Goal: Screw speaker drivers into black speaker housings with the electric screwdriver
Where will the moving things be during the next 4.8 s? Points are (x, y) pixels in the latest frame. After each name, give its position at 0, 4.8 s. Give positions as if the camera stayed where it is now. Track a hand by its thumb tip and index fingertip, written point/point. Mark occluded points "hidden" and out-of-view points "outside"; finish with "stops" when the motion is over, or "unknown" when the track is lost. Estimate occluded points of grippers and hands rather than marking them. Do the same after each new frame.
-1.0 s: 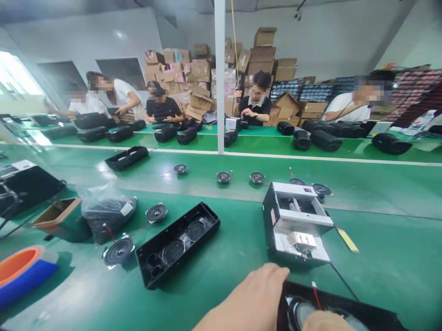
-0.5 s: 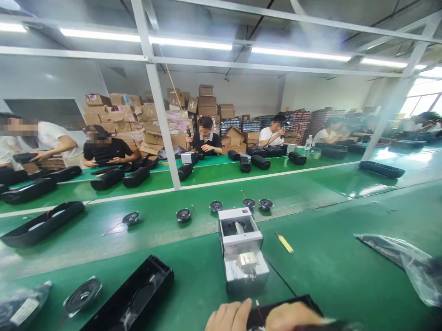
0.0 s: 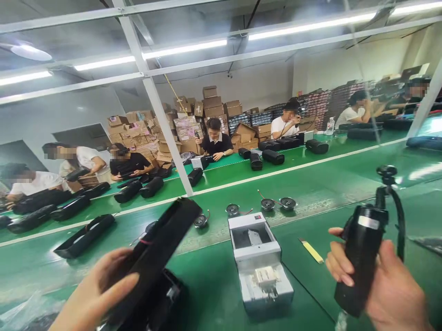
black speaker housing: (151, 260) (229, 207)
black electric screwdriver: (360, 257) (318, 252)
right hand: (384, 239)/(336, 231) outside

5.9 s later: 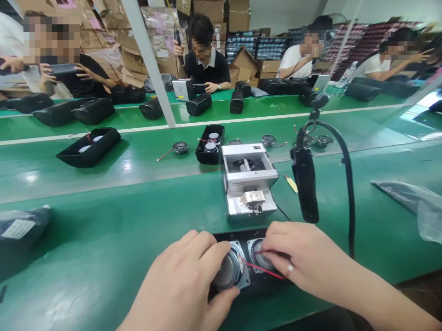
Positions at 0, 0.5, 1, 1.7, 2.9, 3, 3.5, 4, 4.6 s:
black speaker housing: (242, 267) (242, 267) (242, 267) (242, 267) (242, 267) (242, 267) (242, 267) (228, 260) (228, 264)
black electric screwdriver: (305, 182) (305, 182) (305, 182) (305, 182) (305, 182) (305, 182) (305, 182) (342, 183) (377, 175)
round speaker driver with red wire: (262, 255) (257, 260) (256, 263) (255, 262) (258, 261) (259, 260) (243, 258) stops
round speaker driver with red wire: (229, 268) (230, 260) (228, 260) (229, 260) (230, 259) (230, 258) (218, 256) (214, 254) (207, 259)
left hand: (219, 281)/(228, 256) (219, 275)/(231, 248) (217, 271)/(231, 250) (219, 271)/(231, 247) (221, 271)/(233, 248) (221, 271)/(233, 248) (210, 267)/(224, 243) (197, 266)/(218, 255) (196, 267)/(211, 256)
right hand: (272, 251)/(274, 262) (272, 270)/(267, 261) (269, 271)/(267, 260) (269, 270)/(268, 260) (269, 270)/(261, 257) (269, 271)/(261, 257) (303, 193)/(310, 172) (366, 163)/(324, 164) (429, 173)/(344, 156)

